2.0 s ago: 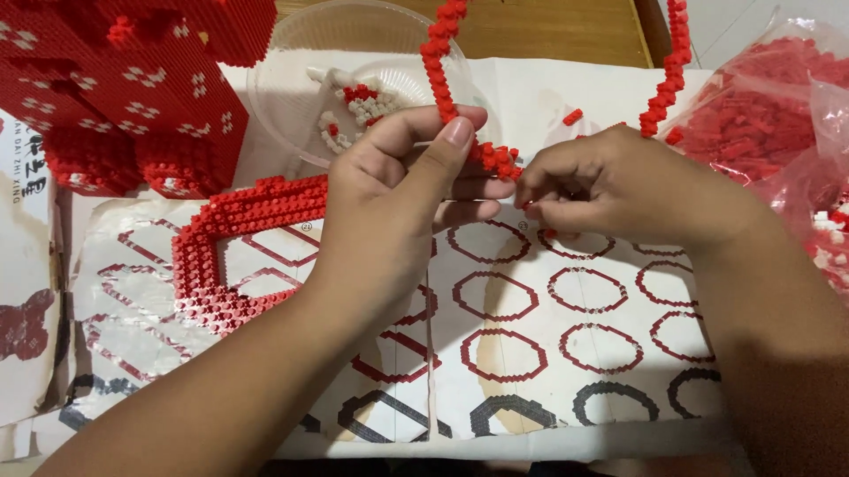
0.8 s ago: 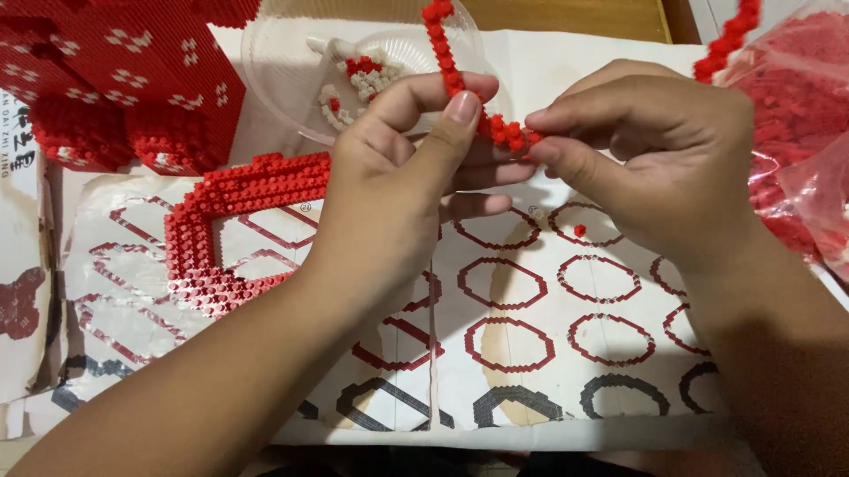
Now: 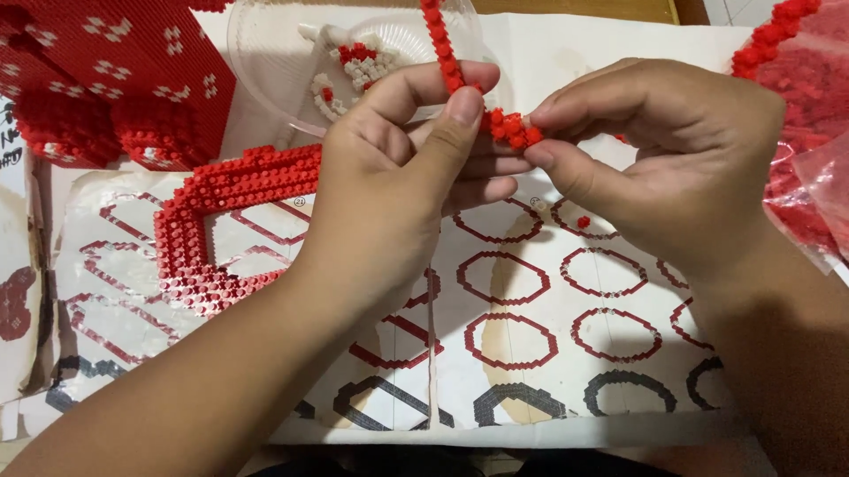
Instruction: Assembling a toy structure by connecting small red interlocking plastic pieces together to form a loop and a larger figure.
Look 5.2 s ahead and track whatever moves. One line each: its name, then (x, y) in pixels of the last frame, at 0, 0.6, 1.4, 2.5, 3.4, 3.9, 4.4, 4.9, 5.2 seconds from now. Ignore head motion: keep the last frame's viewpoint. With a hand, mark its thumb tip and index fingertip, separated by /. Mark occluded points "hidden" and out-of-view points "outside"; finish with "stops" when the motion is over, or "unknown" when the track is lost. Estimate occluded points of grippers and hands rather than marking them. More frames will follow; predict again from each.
open loop of red interlocking bricks: (450, 69) (456, 77) (464, 73) (464, 63) (469, 65) (462, 52) (463, 63) (464, 64) (456, 64)
left hand: (472, 100)/(489, 79) (485, 109)/(495, 80) (499, 115)/(500, 66) (496, 109)/(503, 59) (499, 118)/(503, 72) (495, 106)/(503, 60) (497, 115)/(502, 73) (494, 118)/(502, 73) (487, 115)/(495, 85)
right hand: (520, 145)/(545, 110) (520, 141)/(539, 119) (531, 138)/(553, 107) (540, 147)/(559, 116) (535, 141)/(549, 130) (555, 128)/(550, 110) (542, 128)/(543, 115) (531, 135)/(544, 128) (535, 156)/(537, 124)

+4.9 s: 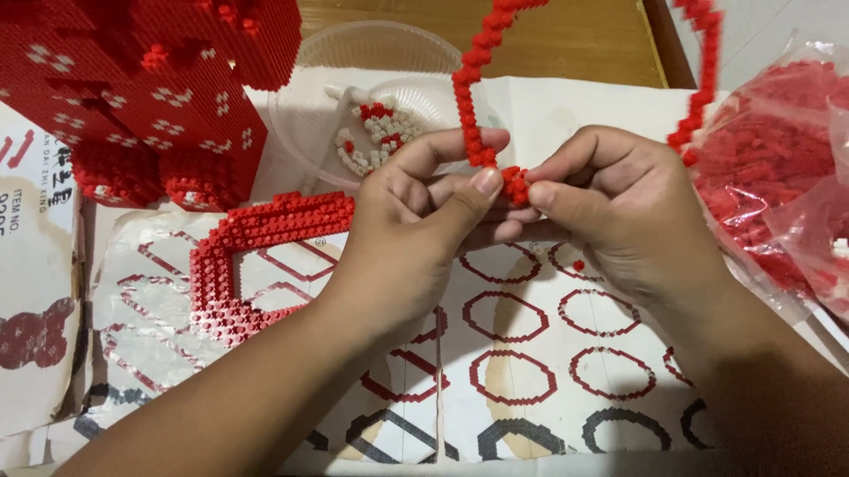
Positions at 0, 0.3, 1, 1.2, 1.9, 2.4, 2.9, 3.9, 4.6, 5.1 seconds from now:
open loop of red interlocking bricks: (471, 133) (464, 130) (463, 135) (462, 136) (476, 144) (465, 141) (445, 133) (448, 127) (442, 132) (450, 133)
long red brick: (585, 137) (585, 137) (585, 137) (585, 137) (585, 137) (585, 137) (585, 137) (582, 149) (542, 161) (518, 191)
left hand: (497, 179)/(504, 140) (491, 174)/(498, 147) (494, 181)/(499, 156) (493, 178)/(500, 155) (506, 184)/(510, 156) (498, 178)/(499, 157) (484, 165)/(480, 146) (475, 151)/(480, 125) (470, 148)/(474, 130) (475, 152)/(480, 132)
right hand: (529, 191)/(540, 185) (532, 208)/(534, 181) (535, 196)/(547, 192) (532, 195)/(545, 196) (535, 201)/(535, 179) (524, 214)/(525, 172) (573, 219)/(587, 218) (601, 150)/(591, 157) (553, 149)/(544, 147) (529, 185)/(531, 179)

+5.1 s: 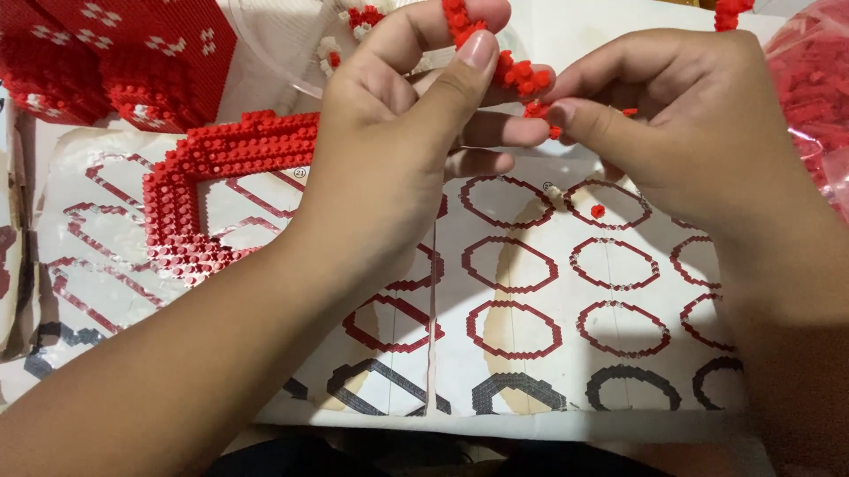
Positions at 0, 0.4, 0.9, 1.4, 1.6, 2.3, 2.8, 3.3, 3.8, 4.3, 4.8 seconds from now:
open loop of red interlocking bricks: (458, 19) (462, 24) (461, 19) (448, 12) (450, 9) (452, 1) (454, 3) (456, 11) (461, 12) (456, 9) (454, 6)
long red brick: (539, 109) (534, 118) (538, 117) (576, 78) (580, 70) (566, 84) (568, 82) (575, 81) (586, 68) (581, 73) (586, 68)
left hand: (491, 41)/(497, 23) (496, 43)/(502, 28) (491, 44)/(493, 26) (478, 33)/(475, 31) (484, 43)/(493, 11) (492, 46)/(497, 14) (496, 52)/(501, 16) (497, 61)/(503, 28) (506, 64)/(509, 39) (499, 50)/(502, 25) (529, 80)/(511, 36)
right hand: (550, 108)/(552, 100) (530, 133)/(547, 121) (540, 130)/(552, 107) (570, 81)/(599, 47) (582, 68)/(611, 45) (560, 104)/(589, 68) (559, 101)/(587, 71) (561, 94)/(590, 71) (563, 103)/(588, 88) (561, 121)/(573, 80) (559, 119)/(569, 94)

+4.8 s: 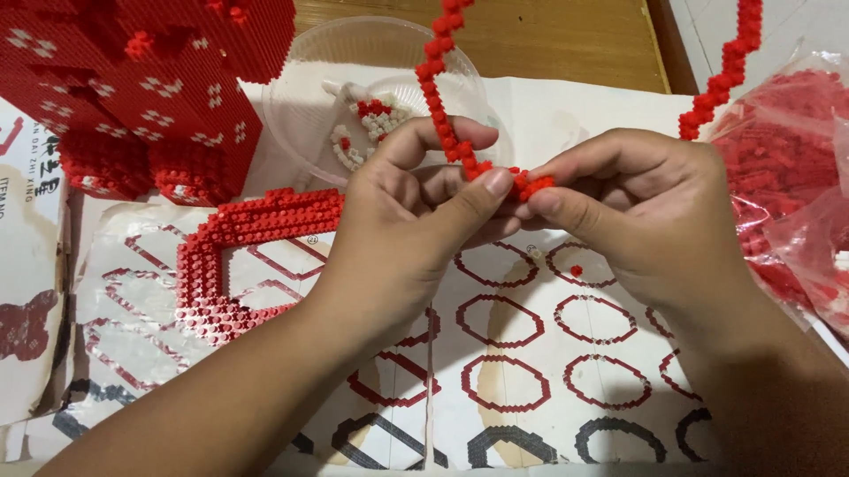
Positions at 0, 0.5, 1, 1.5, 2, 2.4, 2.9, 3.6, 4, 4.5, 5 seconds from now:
open loop of red interlocking bricks: (442, 123) (437, 132) (441, 135) (442, 139) (439, 133) (421, 133) (421, 124) (413, 127) (426, 132) (427, 127) (432, 128)
long red brick: (536, 187) (534, 194) (536, 190) (531, 189) (513, 178) (508, 172) (510, 175) (508, 167) (520, 181) (522, 184) (526, 188)
tiny red single-stud brick: (576, 270) (576, 270) (576, 270) (576, 270) (576, 270) (576, 270) (569, 233) (557, 172) (541, 182) (550, 178) (550, 181)
left hand: (501, 181)/(487, 145) (506, 195)/(482, 154) (511, 200)/(488, 151) (503, 190)/(466, 115) (486, 174)/(466, 119) (484, 169)/(475, 140) (480, 168)/(481, 140) (475, 165)/(472, 133) (484, 173)/(481, 145) (486, 172)/(487, 147) (490, 178)/(494, 149)
right hand: (530, 204)/(537, 184) (524, 212)/(535, 183) (522, 203)/(537, 181) (516, 203)/(529, 172) (544, 218)/(538, 197) (603, 212)/(594, 211) (580, 267)/(576, 269) (552, 176)/(571, 161) (529, 191)/(554, 167) (543, 184)/(561, 158) (546, 186)/(560, 161)

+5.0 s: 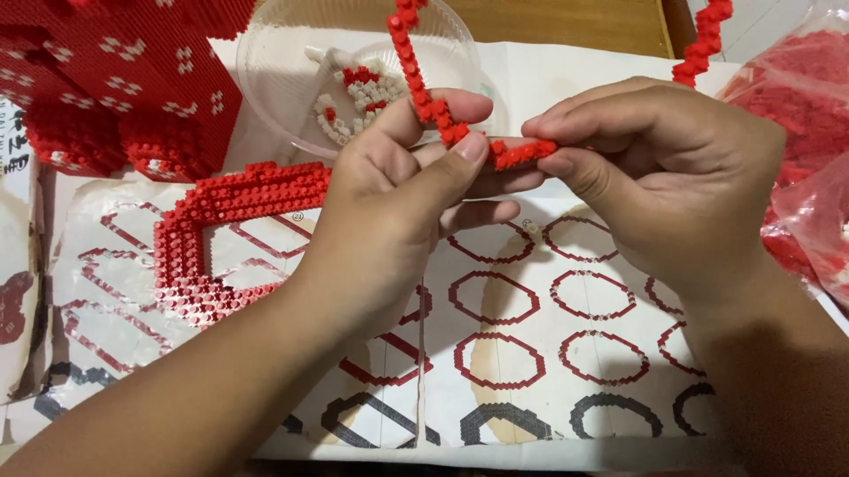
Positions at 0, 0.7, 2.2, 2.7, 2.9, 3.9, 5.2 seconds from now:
open loop of red interlocking bricks: (418, 90) (417, 89) (421, 91) (391, 81) (400, 77) (390, 93) (397, 95)
long red brick: (520, 155) (520, 154) (515, 156) (496, 136) (497, 137) (489, 136) (506, 146)
tiny red single-stud brick: (547, 148) (544, 149) (535, 151) (514, 128) (515, 131) (510, 127) (523, 138)
long red brick: hidden hidden hidden hidden hidden (566, 179) (549, 145)
left hand: (481, 143)/(486, 113) (481, 143)/(480, 117) (483, 146)/(482, 111) (458, 127)/(453, 105) (462, 123)/(467, 89) (453, 121)/(448, 111) (473, 140)/(459, 127)
right hand: (542, 154)/(558, 125) (542, 153)/(559, 127) (527, 160)/(542, 133) (564, 185)/(561, 187) (570, 200)/(576, 199) (576, 198)/(573, 191) (545, 154)/(561, 124)

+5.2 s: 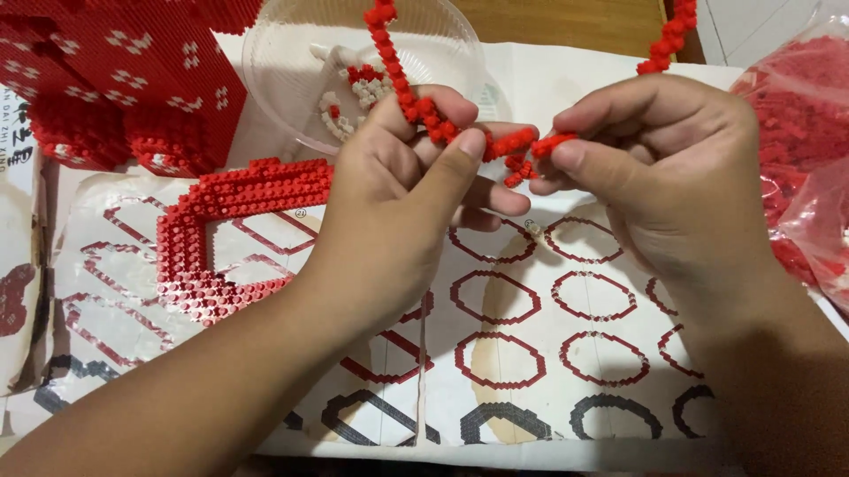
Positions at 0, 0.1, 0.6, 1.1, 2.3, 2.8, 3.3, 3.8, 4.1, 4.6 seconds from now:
open loop of red interlocking bricks: (403, 90) (404, 91) (401, 85) (404, 91) (393, 78) (394, 82) (407, 88) (401, 100) (380, 83) (369, 68)
long red brick: (553, 143) (545, 145) (548, 144) (546, 145) (550, 144) (535, 138) (545, 142) (524, 133) (500, 118) (501, 118)
left hand: (478, 136)/(464, 123) (480, 137)/(462, 124) (478, 133)/(464, 122) (485, 142)/(472, 129) (469, 125)/(461, 111) (451, 118)/(447, 50) (486, 133)/(483, 69) (484, 137)/(486, 104) (461, 115)/(468, 83) (445, 106)/(472, 84)
right hand: (549, 152)/(566, 122) (547, 154)/(558, 123) (550, 147)/(566, 113) (546, 147)/(558, 119) (555, 159)/(558, 118) (543, 139)/(544, 124) (548, 140)/(556, 143) (541, 160)/(549, 136) (641, 126)/(615, 125) (602, 153)/(605, 142)

